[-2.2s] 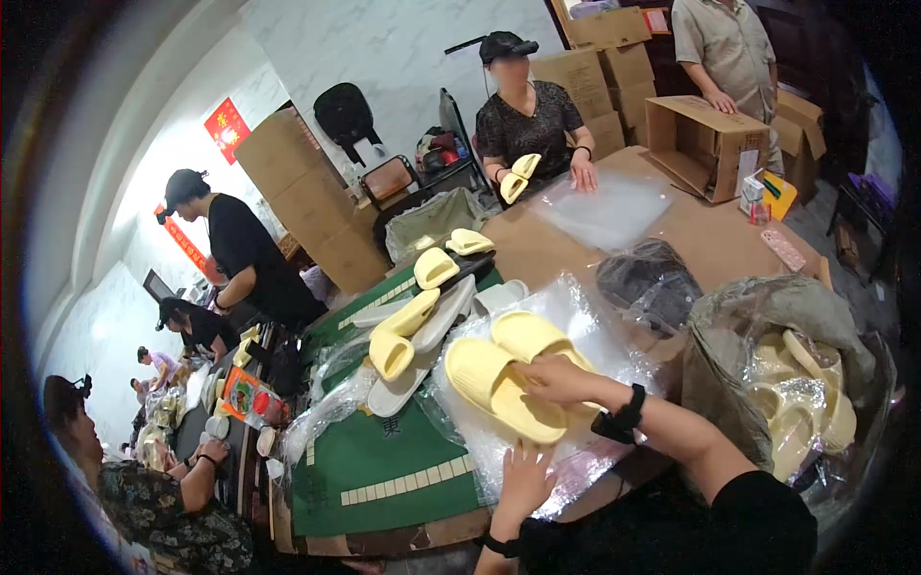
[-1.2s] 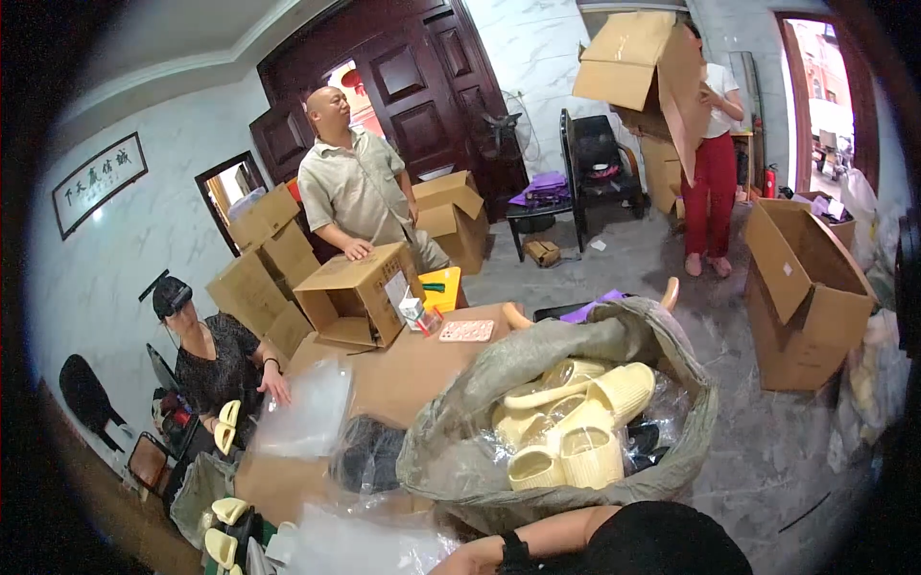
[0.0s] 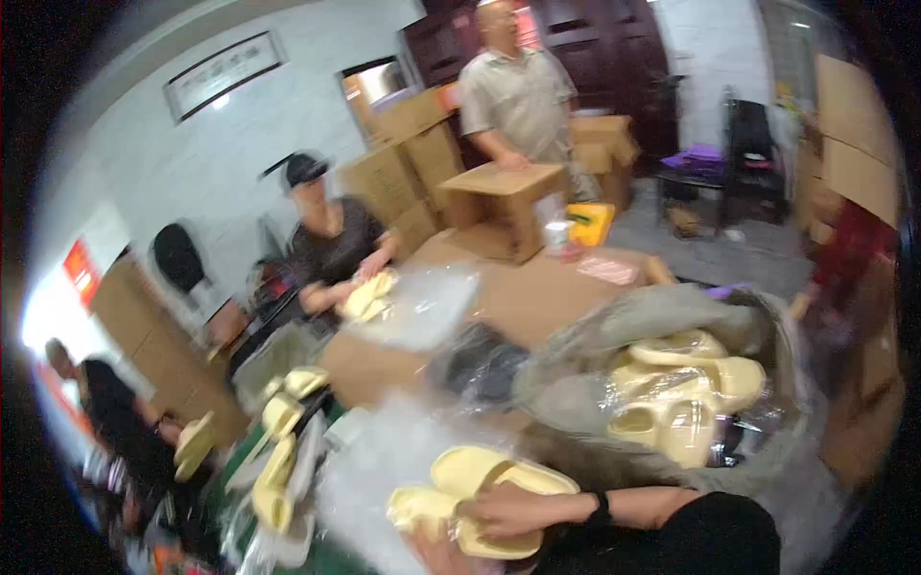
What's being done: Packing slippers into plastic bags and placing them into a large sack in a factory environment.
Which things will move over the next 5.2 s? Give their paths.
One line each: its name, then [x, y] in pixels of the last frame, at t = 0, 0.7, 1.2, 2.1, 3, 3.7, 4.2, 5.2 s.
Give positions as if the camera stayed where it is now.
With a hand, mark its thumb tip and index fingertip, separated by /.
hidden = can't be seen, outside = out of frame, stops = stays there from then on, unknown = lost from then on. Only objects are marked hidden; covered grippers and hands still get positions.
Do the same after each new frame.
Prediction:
pair of yellow slippers: [482, 500] [425, 503] [429, 499] [488, 344] stops
pair of yellow slippers: [273, 486] [273, 486] [273, 486] [273, 486] [276, 484] [250, 553] [294, 519] [369, 508]
clear plastic bag: [417, 489] [407, 523] [415, 515] [473, 360] stops
left hand: [462, 540]/[448, 521] [484, 556]/[482, 536] [446, 557]/[444, 537] [482, 561]/[467, 550] [324, 526]/[309, 515] [246, 570]/[214, 557] [241, 570]/[192, 545] [455, 550]/[444, 534]
right hand: [480, 531]/[462, 514] [455, 523]/[436, 509] [494, 539]/[455, 507] [454, 473]/[437, 456] [478, 552]/[460, 547] [482, 557]/[454, 546] [476, 555]/[454, 549] [477, 556]/[461, 548]

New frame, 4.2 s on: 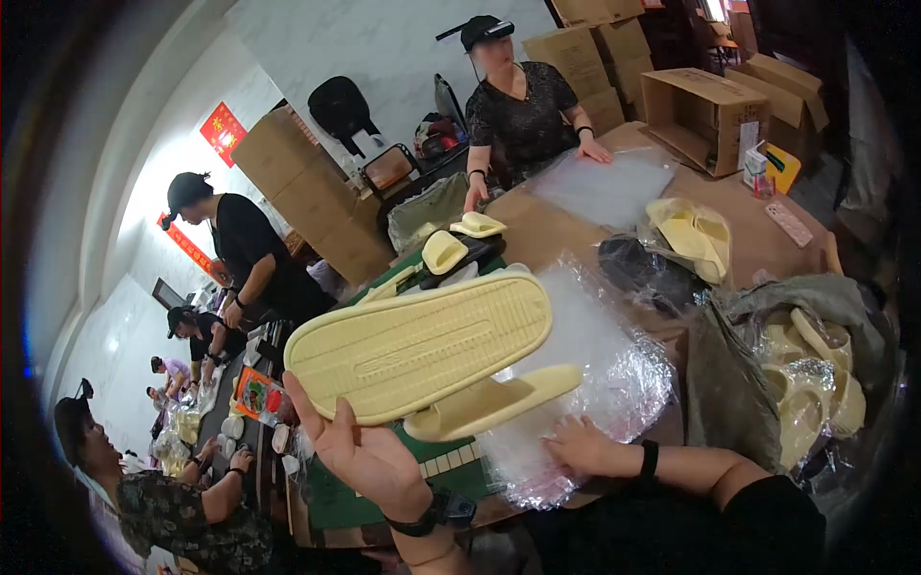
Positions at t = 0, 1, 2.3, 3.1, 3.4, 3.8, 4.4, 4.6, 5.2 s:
pair of yellow slippers: [429, 359] [492, 371] [570, 480] [589, 397] [575, 390] [555, 334] [538, 372] [529, 348] [635, 226]
clear plastic bag: [590, 377] [590, 377] [550, 366] [555, 376] [562, 380] [558, 365] [547, 380] [535, 362] [640, 242]
left hand: [342, 406]/[294, 371] [552, 441]/[550, 421] [523, 425]/[519, 412] [567, 431]/[572, 416] [577, 453]/[563, 430] [585, 454]/[549, 427] [548, 456]/[512, 428] [563, 456]/[530, 423] [585, 460]/[572, 440]
right hand: [563, 454]/[546, 440] [563, 455]/[553, 442] [624, 469]/[595, 468] [597, 426]/[591, 397] [582, 419]/[579, 386] [550, 367]/[555, 335] [572, 399]/[537, 368] [568, 348]/[539, 334] [611, 323]/[600, 307]

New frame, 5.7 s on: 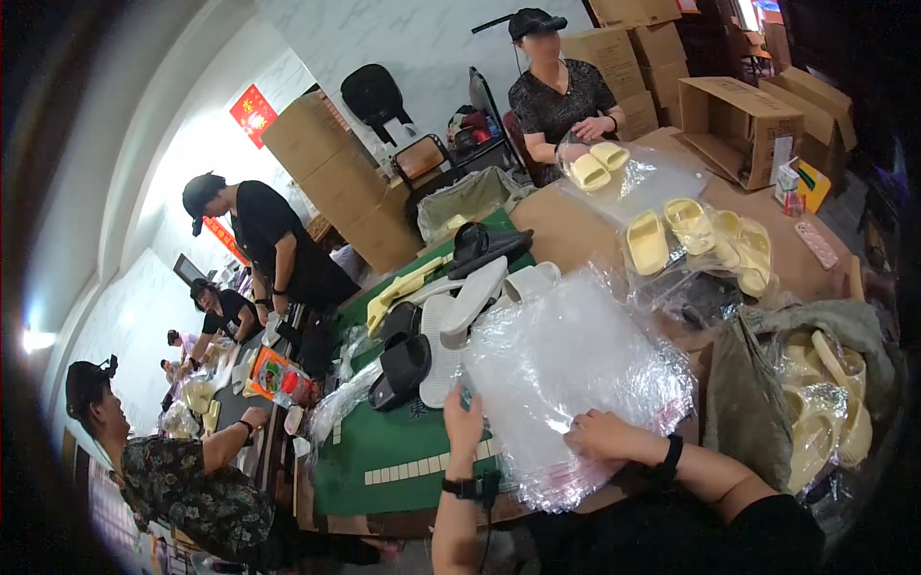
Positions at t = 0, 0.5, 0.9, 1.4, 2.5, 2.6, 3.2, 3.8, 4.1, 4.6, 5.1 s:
pair of black slippers: [400, 358] [404, 355] [413, 367] [449, 346] [578, 381] [580, 381] [578, 382] [578, 382] [578, 382] [580, 375] [589, 362]
left hand: [484, 398]/[471, 386] [418, 376]/[385, 378] [412, 375]/[415, 386] [430, 347]/[419, 330] [604, 402]/[598, 378] [612, 405]/[606, 382] [673, 461]/[661, 436] [541, 384]/[560, 374] [534, 391]/[544, 377] [544, 428]/[514, 401] [546, 405]/[529, 392]
right hand: [581, 451]/[575, 440] [583, 449]/[570, 438] [582, 452]/[570, 440] [585, 417]/[570, 407] [633, 354]/[622, 333] [629, 354]/[618, 333] [579, 374]/[569, 363] [563, 505]/[553, 481] [549, 508]/[541, 488] [604, 400]/[606, 358] [617, 388]/[624, 347]

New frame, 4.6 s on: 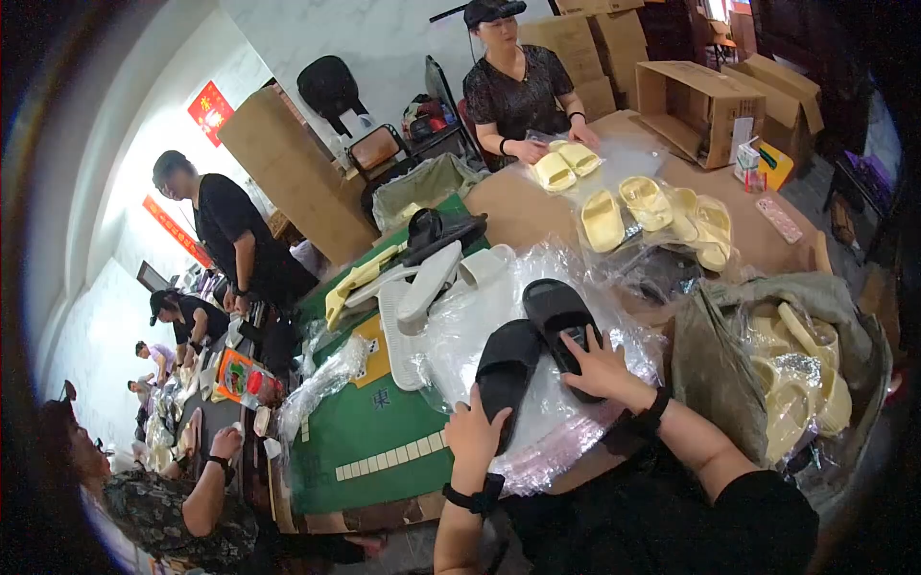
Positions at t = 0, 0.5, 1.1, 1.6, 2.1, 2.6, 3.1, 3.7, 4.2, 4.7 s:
pair of black slippers: [535, 355] [543, 342] [553, 350] [537, 449] [540, 436] [569, 387] [538, 357] [517, 340] [530, 260] [681, 199]
clear plastic bag: [544, 367] [544, 367] [544, 367] [544, 367] [535, 344] [544, 366] [538, 360] [528, 359] [536, 323] [672, 222]
left hand: [506, 411]/[473, 387] [505, 388]/[487, 376] [542, 439]/[546, 421] [501, 445]/[510, 433] [471, 381]/[469, 373] [526, 399]/[530, 384] [544, 442]/[499, 416] [513, 444]/[505, 416] [509, 449]/[501, 419] [429, 411]/[422, 400]
right hand: [564, 380]/[562, 338] [576, 367]/[580, 325] [532, 354]/[536, 332] [586, 467]/[558, 455] [566, 446]/[561, 430] [566, 405]/[576, 389] [529, 367]/[541, 347] [541, 435]/[507, 378] [595, 261]/[575, 238] [663, 244]/[661, 218]

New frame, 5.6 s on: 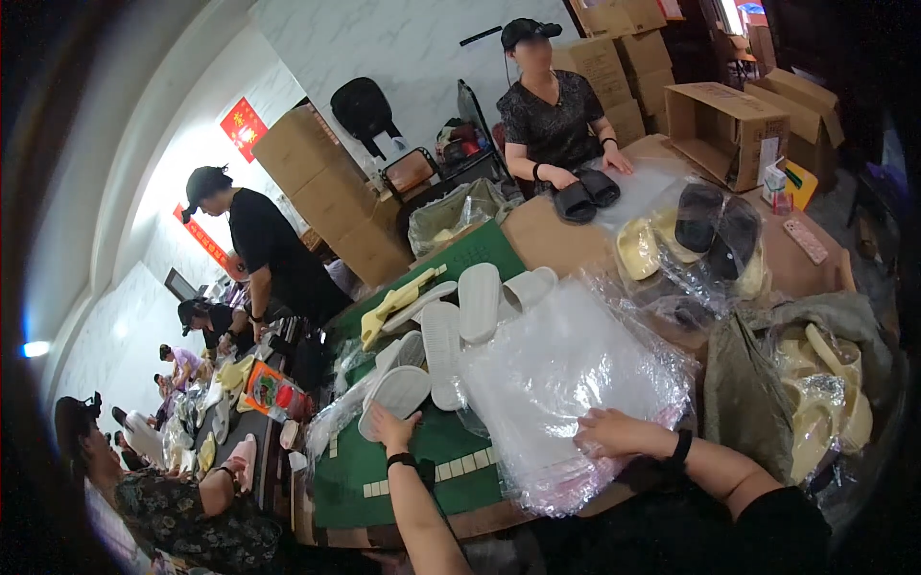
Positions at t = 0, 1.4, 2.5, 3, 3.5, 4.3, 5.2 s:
pair of light grey slippers: [394, 390] [369, 399] [555, 386] [571, 384] [577, 402] [600, 469] [609, 481]
clear plastic bag: [576, 391] [576, 391] [576, 391] [576, 391] [576, 391] [576, 391] [576, 361]
left hand: [417, 415]/[371, 398] [354, 421]/[360, 417] [556, 386]/[574, 383] [603, 397]/[600, 384] [547, 464]/[538, 450] [572, 471]/[570, 452] [516, 419]/[510, 417]
right hand: [593, 457]/[576, 443] [601, 454]/[579, 438] [605, 413]/[597, 382] [617, 417]/[616, 371] [618, 405]/[611, 380] [637, 473]/[600, 462] [638, 492]/[603, 484]

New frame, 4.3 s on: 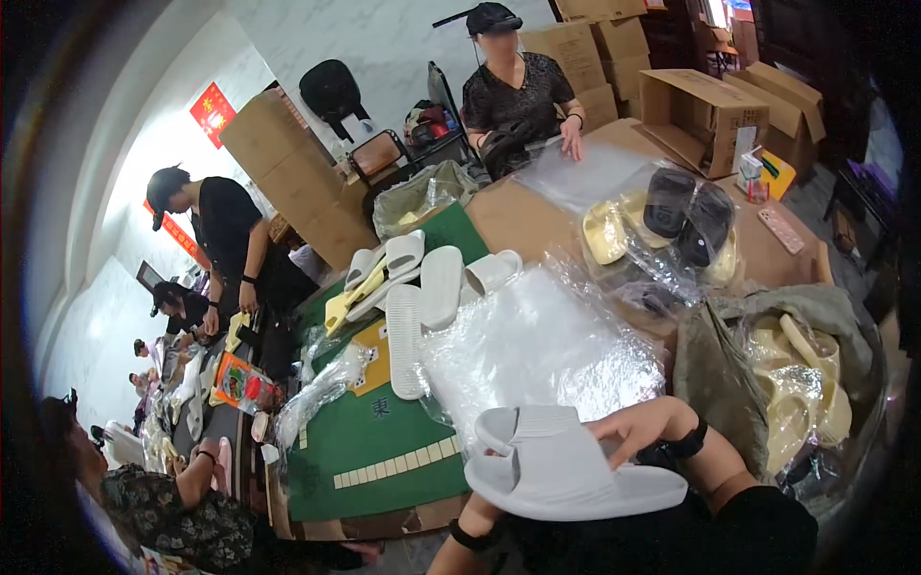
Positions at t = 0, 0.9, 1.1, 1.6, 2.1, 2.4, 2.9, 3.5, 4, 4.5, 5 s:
pair of light grey slippers: [561, 466] [569, 479] [572, 493] [574, 489] [592, 410] [571, 382] [554, 362] [549, 371] [549, 371] [579, 398] [596, 399]
pair of pink slippers: [222, 466] [222, 466] [222, 466] [222, 466] [222, 466] [222, 466] [222, 466] [365, 396] [372, 406] [398, 343] [447, 300]
clear plastic bag: [540, 359] [539, 348] [541, 355] [539, 354] [549, 376] [557, 373] [550, 380] [538, 394] [549, 384] [574, 394] [606, 398]
left hand: [538, 460]/[536, 441] [479, 408]/[473, 406] [517, 429]/[512, 413] [514, 426]/[508, 399] [527, 441]/[535, 407] [539, 460]/[553, 428] [516, 457]/[518, 437] [391, 399]/[360, 398] [378, 412]/[377, 410] [390, 364]/[384, 355] [460, 321]/[445, 301]
right hand: [604, 465]/[566, 452] [605, 485]/[569, 476] [606, 492]/[571, 487] [602, 489]/[576, 487] [586, 424]/[593, 411] [563, 392]/[571, 378] [551, 416]/[542, 379] [595, 460]/[574, 434] [592, 430]/[571, 383] [608, 358]/[601, 369] [683, 334]/[671, 345]

